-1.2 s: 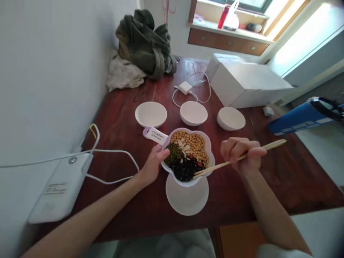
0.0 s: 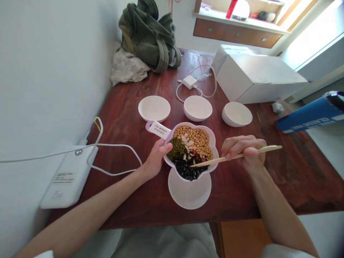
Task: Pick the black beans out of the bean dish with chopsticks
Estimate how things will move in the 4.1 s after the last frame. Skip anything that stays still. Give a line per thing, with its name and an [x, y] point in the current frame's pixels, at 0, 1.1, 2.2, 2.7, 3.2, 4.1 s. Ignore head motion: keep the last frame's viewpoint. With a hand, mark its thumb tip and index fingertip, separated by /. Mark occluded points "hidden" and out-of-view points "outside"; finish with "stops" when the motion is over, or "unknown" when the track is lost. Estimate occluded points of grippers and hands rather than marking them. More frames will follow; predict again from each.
pair of wooden chopsticks: [236, 156] [229, 155] [229, 159] [227, 155] [230, 159] [234, 155]
right hand: [252, 155]/[226, 162] [243, 153]/[225, 158] [258, 150]/[232, 160] [248, 155]/[225, 155] [247, 163]/[224, 161] [266, 140]/[239, 157]

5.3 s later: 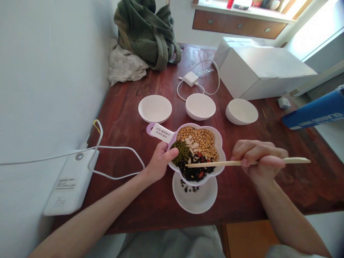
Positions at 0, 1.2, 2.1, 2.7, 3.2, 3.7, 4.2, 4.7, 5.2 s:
pair of wooden chopsticks: [248, 163] [249, 162] [244, 165] [234, 161] [229, 159] [227, 158] [226, 156] [249, 158] [250, 163]
right hand: [280, 165]/[243, 169] [292, 162]/[249, 168] [267, 167]/[241, 170] [249, 150]/[234, 161] [236, 140]/[232, 157] [238, 139]/[232, 156] [241, 141]/[230, 155] [280, 149]/[250, 161] [276, 164]/[245, 169]

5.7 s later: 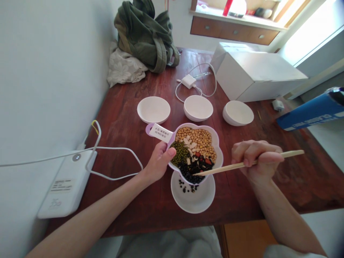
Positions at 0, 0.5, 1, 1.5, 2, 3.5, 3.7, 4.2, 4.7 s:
pair of wooden chopsticks: [248, 163] [259, 162] [250, 159] [238, 156] [238, 154] [236, 159] [236, 161] [241, 159] [244, 158]
right hand: [281, 158]/[246, 169] [298, 151]/[257, 166] [270, 152]/[244, 164] [266, 139]/[240, 157] [262, 140]/[239, 156] [255, 165]/[233, 162] [266, 161]/[237, 165] [271, 157]/[240, 165] [277, 156]/[244, 164]

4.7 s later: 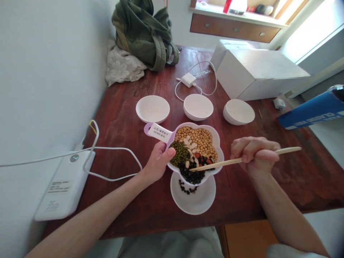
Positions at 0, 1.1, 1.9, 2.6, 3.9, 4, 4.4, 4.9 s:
pair of wooden chopsticks: [246, 159] [242, 155] [243, 153] [242, 156] [237, 158] [237, 159] [231, 158] [231, 159]
right hand: [280, 157]/[245, 165] [277, 141]/[247, 157] [277, 139]/[248, 156] [277, 141]/[247, 158] [270, 146]/[241, 161] [270, 146]/[241, 161] [261, 142]/[236, 159] [261, 140]/[237, 159]

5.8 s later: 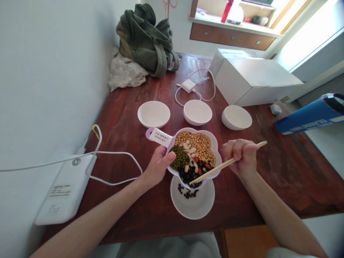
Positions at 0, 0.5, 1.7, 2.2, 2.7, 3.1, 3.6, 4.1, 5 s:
pair of wooden chopsticks: [228, 163] [229, 163] [249, 163] [230, 161] [231, 163] [238, 163] [229, 164] [235, 163] [236, 158]
right hand: [257, 144]/[236, 163] [257, 143]/[236, 162] [281, 158]/[246, 168] [253, 153]/[231, 164] [262, 147]/[237, 163] [261, 155]/[237, 165] [256, 147]/[235, 164] [258, 157]/[235, 166] [268, 144]/[241, 160]

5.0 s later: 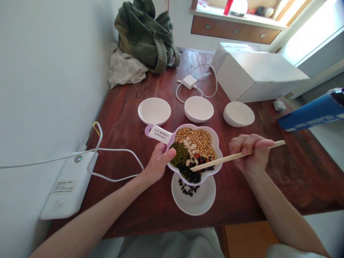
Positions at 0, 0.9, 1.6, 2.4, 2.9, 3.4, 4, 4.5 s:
pair of wooden chopsticks: [238, 156] [236, 161] [240, 162] [239, 158] [235, 160] [234, 160] [231, 158] [234, 154]
left hand: [173, 150]/[182, 144] [173, 151]/[181, 138] stops
right hand: [272, 141]/[243, 157] [264, 161]/[235, 165] [264, 161]/[235, 167] [269, 143]/[239, 160] [266, 139]/[240, 160] [257, 150]/[232, 162] [255, 139]/[234, 158] [263, 133]/[240, 154]

